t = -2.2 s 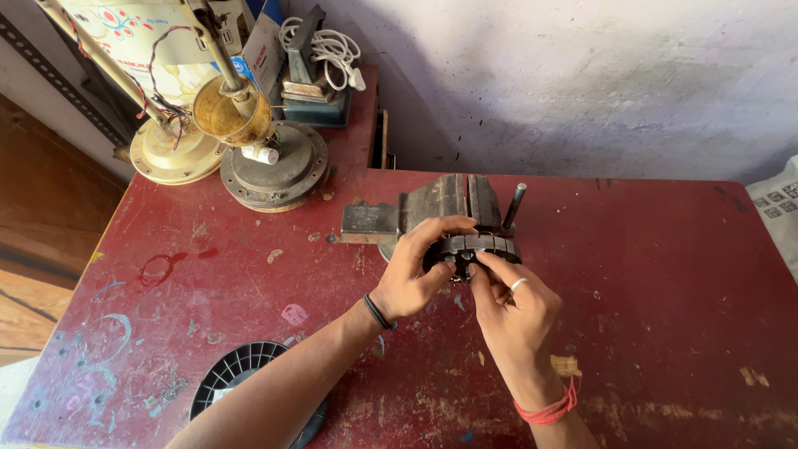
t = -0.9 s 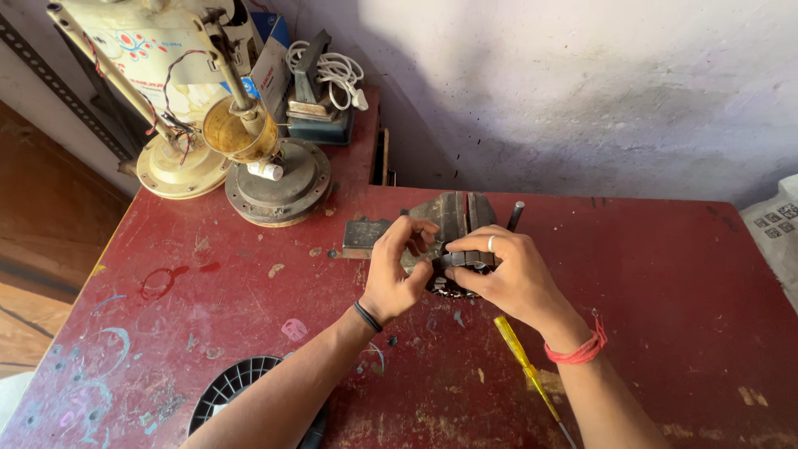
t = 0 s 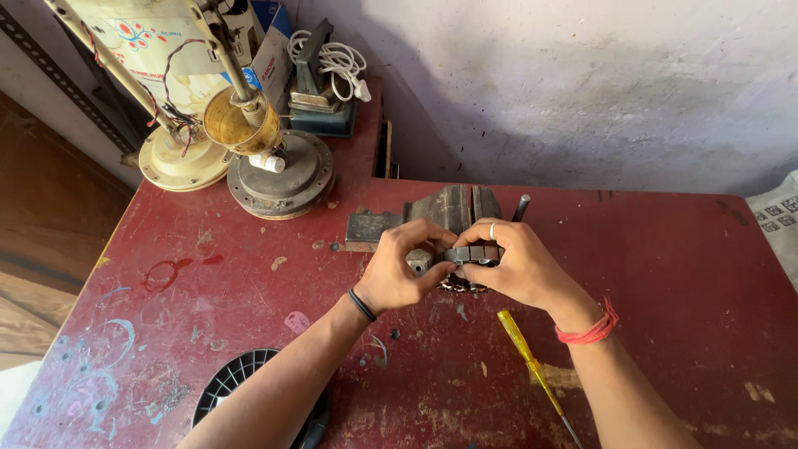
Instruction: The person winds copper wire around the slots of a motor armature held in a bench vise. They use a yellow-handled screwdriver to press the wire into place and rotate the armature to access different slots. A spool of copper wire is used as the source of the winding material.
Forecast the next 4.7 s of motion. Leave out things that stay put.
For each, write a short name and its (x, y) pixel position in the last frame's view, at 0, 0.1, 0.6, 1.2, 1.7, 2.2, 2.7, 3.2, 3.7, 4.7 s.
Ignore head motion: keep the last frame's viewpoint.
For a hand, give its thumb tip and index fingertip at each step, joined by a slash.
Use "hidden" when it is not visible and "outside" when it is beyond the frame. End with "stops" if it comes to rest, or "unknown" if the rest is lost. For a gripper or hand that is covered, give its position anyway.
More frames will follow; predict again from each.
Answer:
slotted motor armature: (469, 263) (469, 263) (479, 265) (475, 269) (473, 266) (472, 267) (477, 269) (476, 277) stops
yellow-handled screwdriver: (535, 369) (535, 369) (535, 369) (535, 369) (535, 369) (535, 369) (535, 369) (535, 369) (535, 369) (513, 366)
left hand: (450, 268)/(453, 243) (452, 268)/(454, 244) (455, 270)/(463, 244) (466, 268)/(470, 246) (458, 277)/(471, 242) (451, 273)/(474, 247) (461, 277)/(472, 242) (469, 282)/(475, 244) stops
right hand: (466, 271)/(461, 252) (466, 272)/(461, 253) (486, 278)/(500, 244) (495, 277)/(497, 264) (498, 250)/(497, 236) (497, 276)/(504, 264) (470, 341)/(482, 343) (436, 442)/outside (433, 433)/(444, 426) (525, 381)/(530, 367)

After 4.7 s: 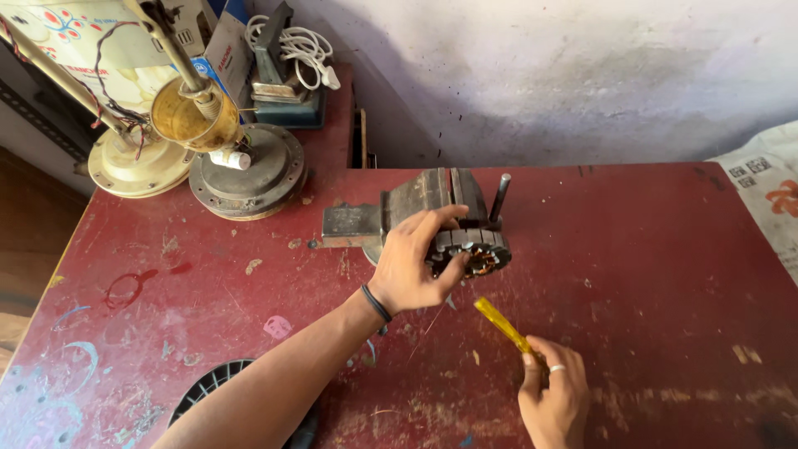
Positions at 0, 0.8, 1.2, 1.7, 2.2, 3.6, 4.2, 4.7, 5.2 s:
yellow-handled screwdriver: (519, 342) (621, 293) (592, 238) (565, 231) (559, 257) (512, 249) stops
left hand: (458, 257)/(461, 210) (443, 267)/(458, 213) (451, 271)/(460, 210) (449, 273)/(456, 209) (450, 273)/(460, 215) (445, 267)/(458, 217) (454, 296)/(468, 277) (459, 273)/(455, 249) (452, 272)/(464, 230)
right hand: (530, 356)/(533, 341) (583, 309)/(570, 300) (580, 239)/(546, 233) (518, 238)/(505, 236) (500, 253)/(497, 246) (519, 274)/(520, 259) (498, 373)/(486, 363) (490, 249)/(482, 235) (479, 249)/(482, 233)

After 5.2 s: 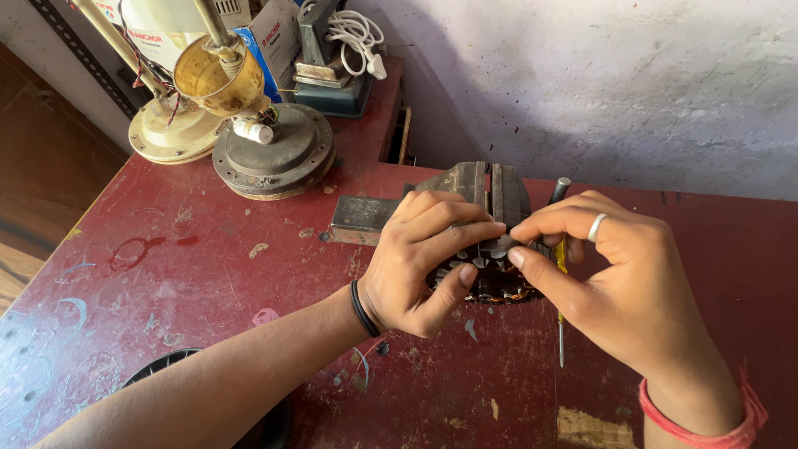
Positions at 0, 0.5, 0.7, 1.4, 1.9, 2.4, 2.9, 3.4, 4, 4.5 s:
thin copper wire strand: hidden hidden hidden hidden hidden hidden hidden (465, 346) (444, 376) (427, 400)
left hand: (471, 278)/(498, 226) (480, 289)/(507, 211) (478, 281)/(508, 206) (473, 261)/(493, 215) (481, 268)/(493, 220) (480, 271)/(495, 228) (457, 273)/(488, 233) (459, 275)/(487, 238) (484, 270)/(496, 220) (485, 271)/(495, 208)
right hand: (516, 256)/(524, 236) (517, 260)/(529, 232) (509, 263)/(533, 242) (495, 270)/(510, 228) (495, 282)/(508, 225) (518, 315)/(518, 254) (493, 310)/(504, 301) (482, 365)/(513, 373) (436, 445)/(468, 435) outside

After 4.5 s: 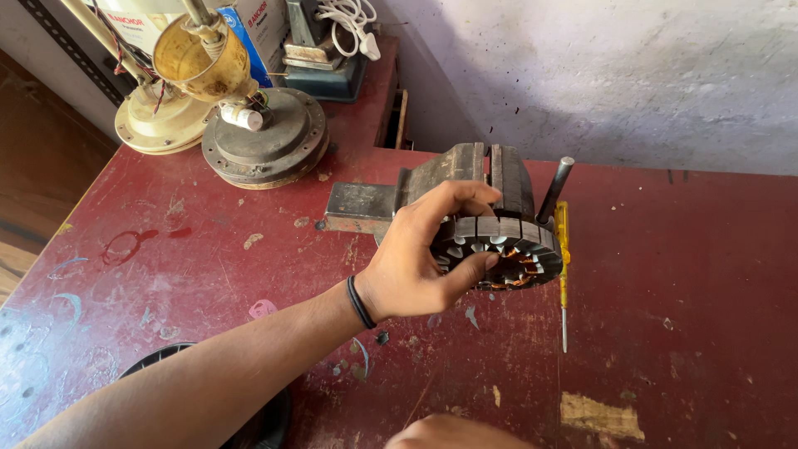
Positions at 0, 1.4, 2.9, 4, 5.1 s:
thin copper wire strand: (424, 393) hidden hidden (423, 356) hidden
left hand: (483, 261)/(492, 195) (490, 280)/(483, 269) (464, 262)/(491, 221) (489, 257)/(490, 194) (478, 297)/(488, 285)
right hand: outside (541, 270)/(540, 253) (538, 268)/(532, 255) outside (528, 298)/(528, 287)

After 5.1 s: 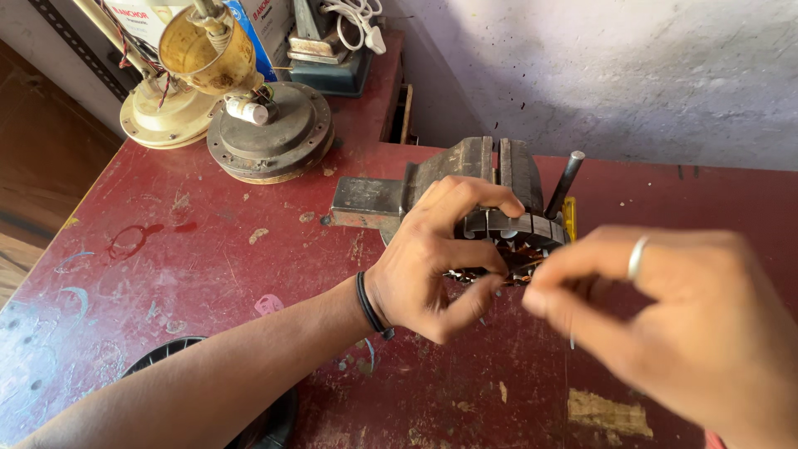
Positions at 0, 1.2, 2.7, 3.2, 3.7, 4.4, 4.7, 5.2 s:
thin copper wire strand: hidden hidden (424, 381) (447, 349) stops
left hand: (483, 293)/(493, 280) (470, 253)/(493, 208) (495, 255)/(504, 195) (485, 251)/(499, 187) (445, 254)/(488, 181) (469, 256)/(502, 211) (489, 255)/(510, 210) (475, 249)/(519, 168)
right hand: (534, 294)/(534, 283) (519, 266)/(521, 197) outside (479, 442)/(442, 376) (512, 252)/(521, 188) (519, 249)/(524, 212) (541, 244)/(545, 206) (530, 249)/(559, 191)

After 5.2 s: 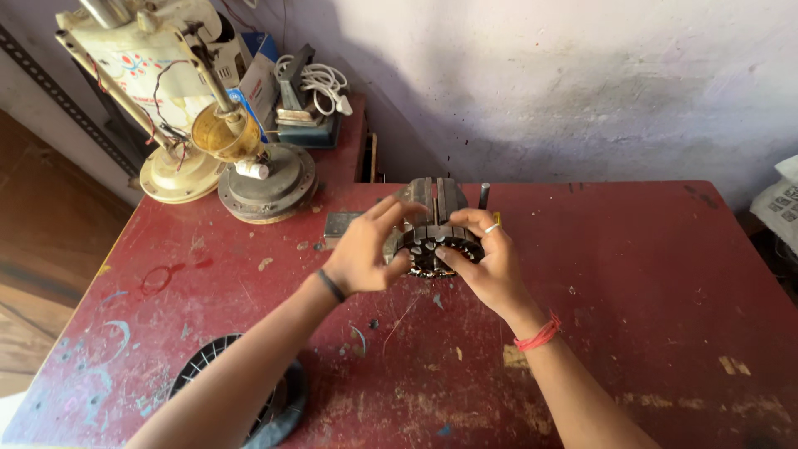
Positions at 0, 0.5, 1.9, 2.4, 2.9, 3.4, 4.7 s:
black spool of copper wire: (239, 392) (250, 388) (277, 310) (191, 367) (166, 365) (271, 393) (271, 393)
thin copper wire strand: (399, 322) (413, 306) (499, 315) (522, 286) (529, 274) (545, 339) hidden
left hand: (403, 256)/(424, 211) (260, 398)/(229, 332) (260, 351)/(206, 269) (206, 408)/(168, 328) (200, 392)/(129, 332) (298, 432)/(269, 316) (433, 288)/(433, 279)
right hand: (441, 254)/(454, 219) (468, 357)/(469, 351) (647, 318)/(629, 332) (712, 321)/(696, 345) (757, 320)/(743, 352) (733, 359)/(725, 369) (455, 289)/(466, 258)

